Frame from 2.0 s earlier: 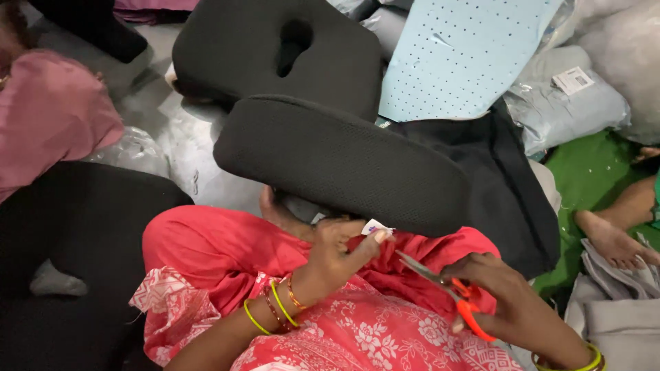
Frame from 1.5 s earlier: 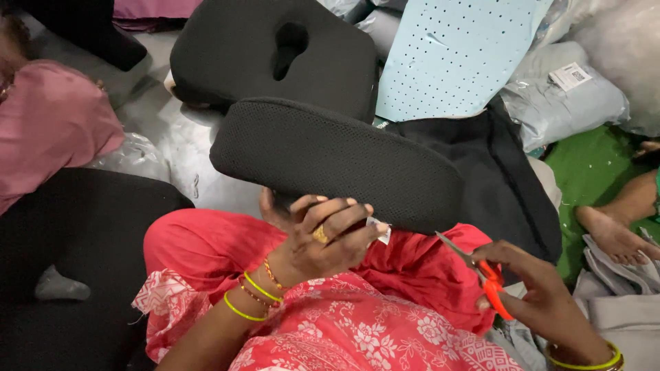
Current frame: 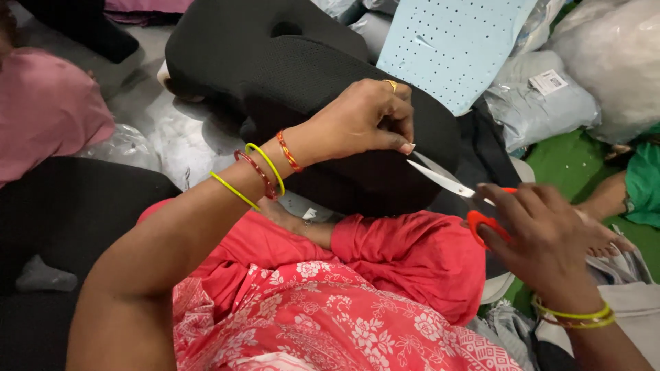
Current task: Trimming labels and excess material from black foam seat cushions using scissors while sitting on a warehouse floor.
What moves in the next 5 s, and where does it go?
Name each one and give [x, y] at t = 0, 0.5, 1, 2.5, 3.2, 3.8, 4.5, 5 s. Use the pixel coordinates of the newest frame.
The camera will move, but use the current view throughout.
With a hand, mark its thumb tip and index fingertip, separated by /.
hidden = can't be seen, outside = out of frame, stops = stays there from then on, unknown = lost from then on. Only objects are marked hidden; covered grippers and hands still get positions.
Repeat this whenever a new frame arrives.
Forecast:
orange-handled scissors: [476, 198] [451, 175] [447, 168] [453, 167] [445, 160] [442, 158] [437, 160] [469, 162]
small white label: [409, 147] [408, 149] [409, 141] [412, 144] [409, 145] [409, 144] [412, 134] [413, 89]
left hand: [407, 153]/[403, 139] [412, 148]/[404, 137] [416, 136]/[408, 125] [421, 138]/[411, 128] [421, 138]/[409, 128] [421, 137]/[410, 128] [423, 127]/[413, 117] [417, 69]/[416, 74]
right hand: [487, 225]/[489, 189] [459, 199]/[457, 163] [454, 186]/[453, 155] [467, 190]/[461, 155] [460, 182]/[450, 147] [454, 178]/[445, 146] [448, 184]/[439, 150] [462, 187]/[465, 156]

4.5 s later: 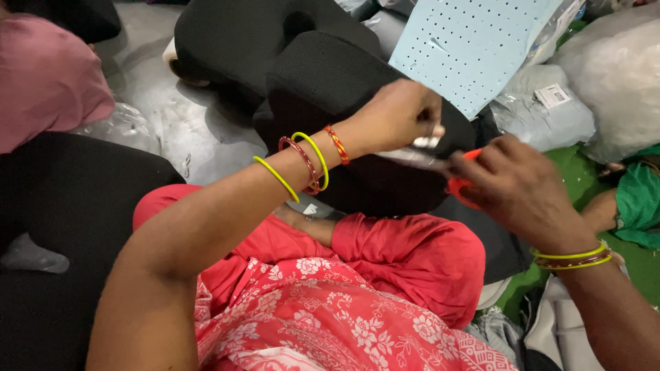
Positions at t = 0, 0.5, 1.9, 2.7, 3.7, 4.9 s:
orange-handled scissors: [450, 168] [482, 173] [466, 221] [464, 195] [419, 190] [413, 203]
black foam seat cushion: [363, 132] [363, 132] [387, 148] [384, 148] [374, 140] [374, 137]
small white label: [426, 141] [431, 96] [366, 51] hidden hidden hidden
left hand: [438, 134]/[428, 124] [437, 77]/[434, 82] [369, 72]/[359, 39] [344, 137]/[326, 82] [322, 116]/[304, 83] [317, 117]/[304, 90]
right hand: [458, 193]/[452, 159] [472, 196]/[480, 166] [449, 230]/[474, 206] [448, 200]/[462, 189] [396, 200]/[413, 186] [401, 218]/[423, 200]

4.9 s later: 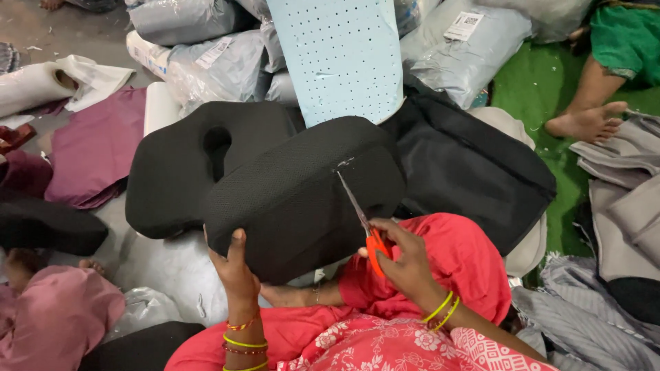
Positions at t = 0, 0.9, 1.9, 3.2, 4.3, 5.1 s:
orange-handled scissors: [367, 229] [366, 226] [374, 222] [369, 230] [375, 220] [387, 220]
right hand: [367, 248]/[373, 221] [364, 247]/[367, 222] [367, 247]/[366, 223] [370, 246]/[366, 224] [376, 238]/[370, 219] [384, 239]/[381, 221]

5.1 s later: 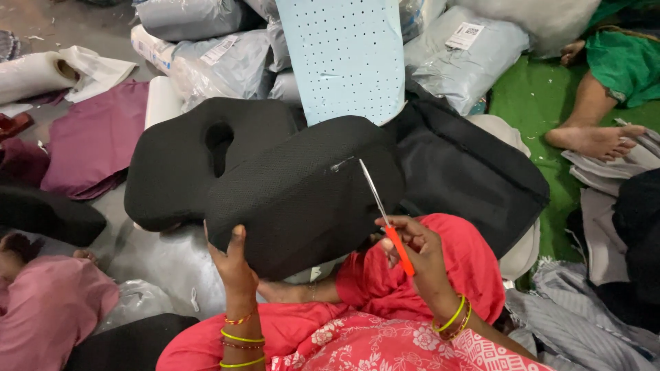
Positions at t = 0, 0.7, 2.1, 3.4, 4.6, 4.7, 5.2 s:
orange-handled scissors: [387, 222] [378, 223] [344, 116] stops
black foam seat cushion: [306, 197] [307, 197] [306, 206] [301, 205] [297, 203] stops
left hand: [239, 227]/[220, 210] [240, 226]/[222, 210] [312, 191]/[297, 168] [311, 167]/[306, 165] [326, 166]/[322, 162] [324, 166]/[322, 163] [319, 166]/[315, 165]
right hand: [384, 240]/[381, 222] [377, 243]/[373, 222] [342, 130]/[340, 111] [336, 130]/[339, 113] [343, 129]/[344, 112] stops

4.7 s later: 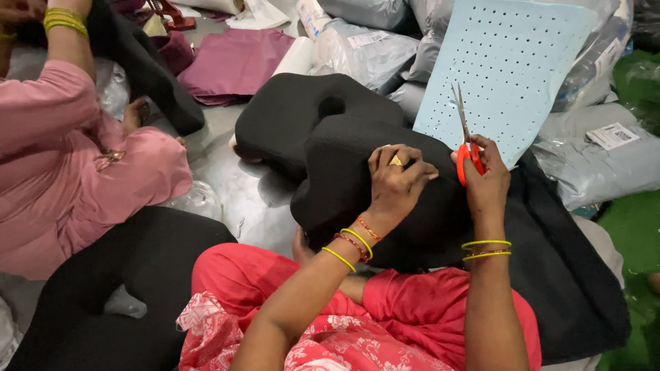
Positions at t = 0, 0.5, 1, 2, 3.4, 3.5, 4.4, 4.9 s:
orange-handled scissors: [467, 139] [466, 140] [466, 144] [462, 146] [486, 166] [493, 179] [507, 215] [463, 242]
left hand: [432, 175]/[433, 172] [431, 172]/[428, 169] [395, 162]/[390, 163] [410, 169]/[403, 166] [391, 168]/[376, 116] [397, 187]/[388, 123] [397, 192]/[408, 128] [380, 178]/[382, 117]
right hand: [460, 153]/[470, 139] [460, 154]/[470, 138] [458, 156]/[473, 140] [456, 157]/[468, 141] [470, 175]/[490, 154] [476, 187]/[502, 169] [490, 224]/[513, 208] [454, 258]/[464, 234]

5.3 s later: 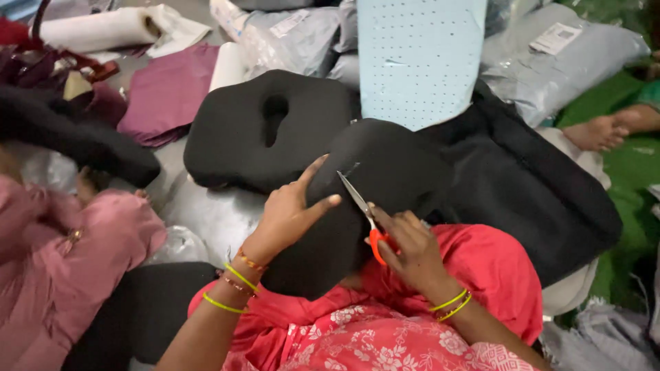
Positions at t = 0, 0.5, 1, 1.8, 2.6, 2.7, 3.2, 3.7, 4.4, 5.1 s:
orange-handled scissors: [371, 218] [378, 228] [388, 236] [388, 241] [401, 233] [398, 241] [403, 232] [399, 232] [416, 234] [408, 235]
black foam seat cushion: [351, 206] [357, 213] [358, 218] [363, 221] stops
left hand: [338, 201]/[322, 154] [329, 204]/[319, 172] [334, 209]/[325, 173] [339, 213]/[328, 173] stops
right hand: [381, 238]/[378, 202] [383, 252]/[379, 212] [390, 259]/[386, 220] [393, 262]/[381, 232] [407, 245]/[387, 227] [407, 250]/[385, 231] [413, 239]/[389, 225] [410, 239]/[386, 225] [429, 243]/[400, 222] [422, 244]/[393, 223]

